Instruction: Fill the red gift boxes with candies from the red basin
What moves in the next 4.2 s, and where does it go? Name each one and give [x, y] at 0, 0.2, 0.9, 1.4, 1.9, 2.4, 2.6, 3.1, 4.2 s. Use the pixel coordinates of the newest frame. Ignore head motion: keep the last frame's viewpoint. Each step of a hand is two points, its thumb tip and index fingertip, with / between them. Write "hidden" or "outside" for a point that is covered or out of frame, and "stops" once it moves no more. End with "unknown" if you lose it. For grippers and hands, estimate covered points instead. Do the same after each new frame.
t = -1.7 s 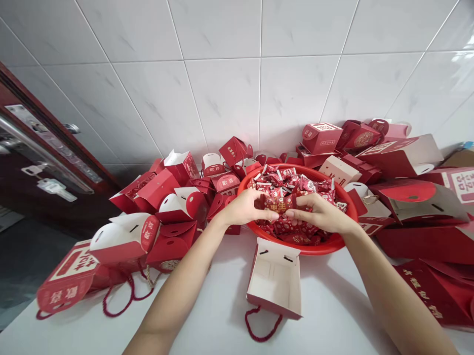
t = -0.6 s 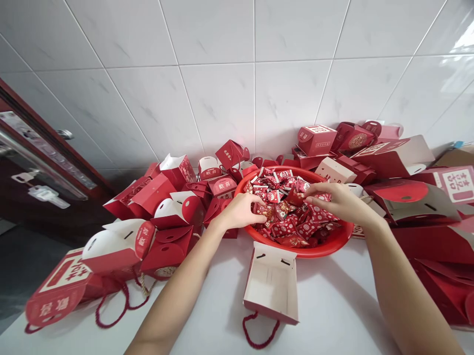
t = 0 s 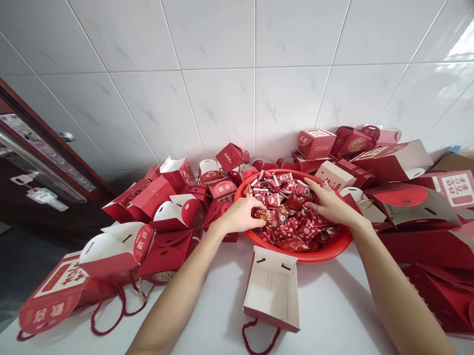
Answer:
dark red candy packet with gold lettering: [267, 216] [267, 215] [268, 215] [267, 202] [267, 202] [267, 203] [265, 200] [263, 202] [268, 199]
red candy packet with white dots: hidden hidden hidden hidden hidden hidden [299, 208] [285, 202] [290, 202]
left hand: [264, 222]/[267, 212] [264, 222]/[267, 212] [265, 220]/[269, 210] [266, 203]/[266, 195] [267, 205]/[266, 197] [267, 207]/[268, 198] [269, 206]/[270, 188] [270, 206]/[278, 205] [277, 199]/[280, 196]
right hand: [306, 201]/[299, 179] [306, 202]/[298, 180] [300, 209]/[292, 207] [306, 196]/[297, 196] [313, 214]/[318, 215] [316, 228]/[310, 226] [305, 209]/[308, 206] [289, 207]/[290, 200] [287, 209]/[290, 204]

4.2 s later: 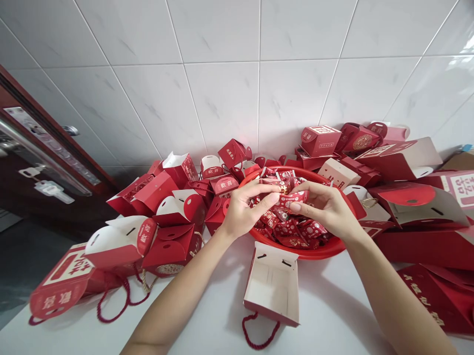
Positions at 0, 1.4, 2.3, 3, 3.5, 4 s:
open red gift box with cord handle: [273, 285] [273, 285] [273, 285] [276, 304] [276, 301] [280, 303]
dark red candy packet with gold lettering: [270, 195] [274, 241] [274, 270] [265, 297] [262, 294] hidden
red candy packet with white dots: [292, 199] [302, 191] [286, 254] [297, 270] [290, 267] [292, 268]
left hand: [279, 195]/[282, 193] [277, 233]/[279, 229] [265, 251]/[276, 255] [267, 276]/[262, 289] [264, 268]/[258, 280] [266, 272]/[262, 286]
right hand: [289, 206]/[292, 200] [308, 189]/[306, 196] [289, 262]/[291, 252] [303, 279]/[297, 271] [292, 276]/[288, 273] [288, 272]/[290, 275]

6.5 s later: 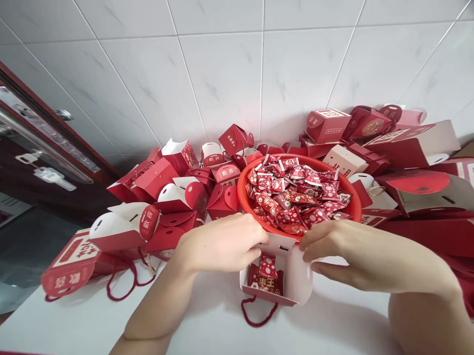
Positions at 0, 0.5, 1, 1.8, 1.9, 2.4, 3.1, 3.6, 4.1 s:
dark red candy packet with gold lettering: hidden hidden hidden hidden hidden [286, 211] [284, 195] [286, 193] [280, 186]
left hand: [254, 249]/[252, 262] [270, 225]/[282, 231] [270, 201]/[279, 203] [268, 200]/[279, 193] [267, 200]/[280, 194] [267, 198]/[280, 195] [281, 185]/[266, 196] [287, 201]/[284, 186] [284, 197]/[280, 181]
right hand: [309, 264]/[310, 278] [306, 205]/[293, 205] [292, 213]/[287, 216] [299, 189]/[290, 183] [295, 195]/[286, 194] [291, 213]/[282, 220] [285, 203]/[283, 195] [288, 204]/[287, 188] [288, 195]/[298, 204]

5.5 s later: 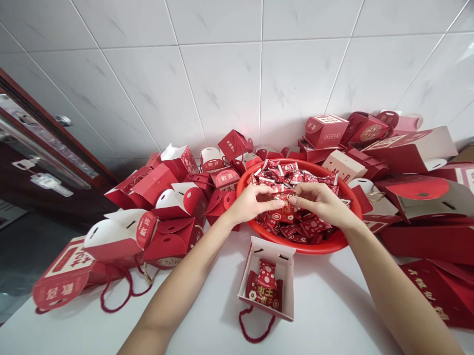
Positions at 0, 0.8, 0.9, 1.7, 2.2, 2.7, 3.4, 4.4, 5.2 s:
dark red candy packet with gold lettering: [282, 206] [284, 197] [285, 197] [286, 190] [286, 191] [287, 190] [290, 198] [302, 187] [296, 197]
left hand: [289, 205]/[280, 207] [286, 198]/[281, 192] [286, 199]/[282, 192] [285, 199]/[283, 191] [284, 199]/[284, 192] [283, 200]/[284, 193] [277, 200]/[277, 198] [270, 213]/[277, 216] [272, 218]/[279, 217]
right hand: [286, 199]/[298, 208] [288, 197]/[296, 205] [289, 196]/[296, 202] [289, 196]/[290, 202] [291, 193]/[294, 203] [291, 191]/[294, 203] [290, 195]/[304, 204] [305, 188]/[317, 188] [302, 189]/[311, 189]

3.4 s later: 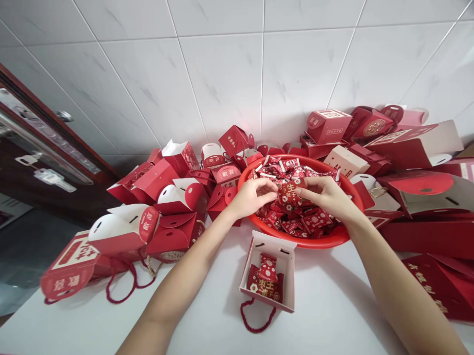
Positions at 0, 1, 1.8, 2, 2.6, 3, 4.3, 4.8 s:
dark red candy packet with gold lettering: [291, 193] [303, 182] [298, 192] [297, 192] [298, 189] [297, 193] [278, 206] [278, 206]
left hand: [278, 195]/[278, 193] [271, 208]/[278, 211] [273, 213]/[280, 212] [275, 219]/[282, 217] [277, 212]/[286, 211] [279, 213]/[282, 205] [285, 172]/[276, 176] [290, 183]/[287, 184]
right hand: [291, 190]/[305, 200] [307, 183]/[318, 183] [303, 185]/[312, 185] [302, 186]/[312, 186] [304, 183]/[312, 183] [303, 186]/[309, 186] [294, 194]/[289, 178] [294, 184]/[298, 189]

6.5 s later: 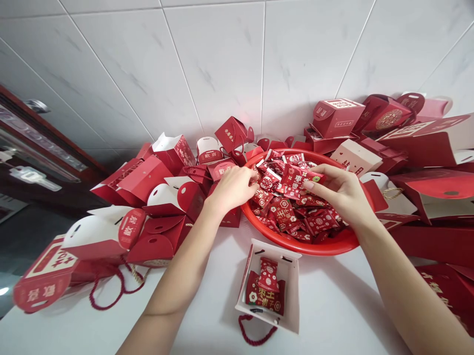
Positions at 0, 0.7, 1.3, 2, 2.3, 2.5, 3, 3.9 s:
red candy packet with white lettering and green dot: [297, 181] [299, 181] [300, 178] [301, 188] [299, 187] [298, 187] [298, 191] [294, 189]
dark red candy packet with gold flowers: hidden [266, 190] [271, 181] [281, 180] [285, 186] [285, 190] [284, 192] [278, 208]
left hand: [257, 185]/[258, 188] [267, 198]/[278, 178] [274, 187]/[282, 170] [276, 189]/[276, 170] [281, 191]/[277, 178] [281, 194]/[282, 184] [281, 195]/[282, 184] [293, 197]/[292, 188]
right hand: [301, 182]/[305, 181] [301, 183]/[304, 180] [300, 182]/[304, 179] [296, 191]/[298, 187] [297, 192]/[298, 187] [299, 192]/[298, 190] [298, 197]/[296, 197] [297, 198]/[302, 188]

